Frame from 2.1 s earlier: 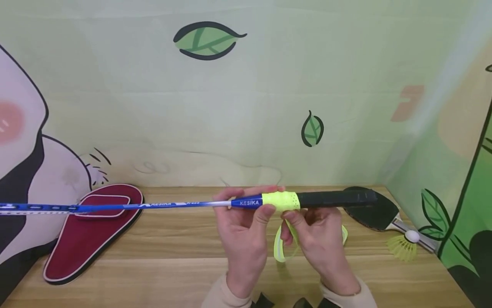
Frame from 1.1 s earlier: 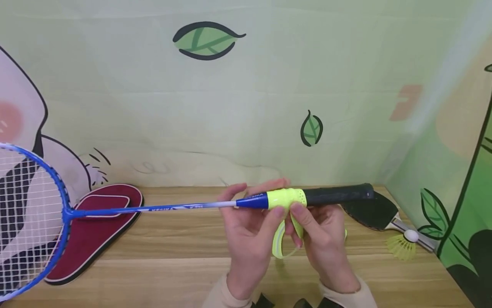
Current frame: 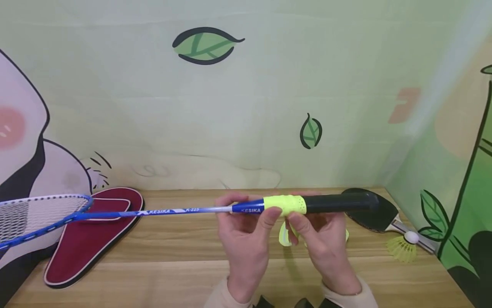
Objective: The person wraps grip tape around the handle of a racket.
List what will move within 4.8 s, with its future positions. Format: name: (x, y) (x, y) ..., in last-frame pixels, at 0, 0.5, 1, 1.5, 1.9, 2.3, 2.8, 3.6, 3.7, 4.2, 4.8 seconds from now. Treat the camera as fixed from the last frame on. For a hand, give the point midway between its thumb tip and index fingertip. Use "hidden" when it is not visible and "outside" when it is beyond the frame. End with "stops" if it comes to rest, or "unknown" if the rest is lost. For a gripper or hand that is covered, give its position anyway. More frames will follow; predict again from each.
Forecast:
left hand: (258, 197) (251, 192) (251, 193) (249, 193) (251, 193) (253, 195) (256, 195) (249, 191) stops

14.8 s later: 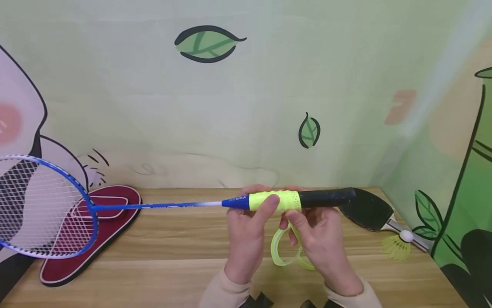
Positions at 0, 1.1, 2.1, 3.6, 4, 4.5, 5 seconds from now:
right hand: (280, 195) (281, 206) (283, 204) (283, 205) (284, 206) (284, 204) (285, 201)

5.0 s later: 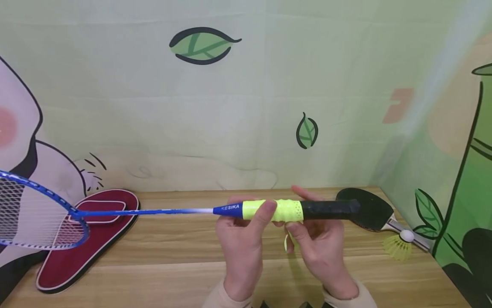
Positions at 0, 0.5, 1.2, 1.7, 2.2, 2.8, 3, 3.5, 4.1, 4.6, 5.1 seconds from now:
blue badminton racket: (155, 212) (155, 204) (157, 205) (155, 207) (157, 204) (157, 198) (158, 197) (160, 196) (159, 208) (157, 211) (159, 207)

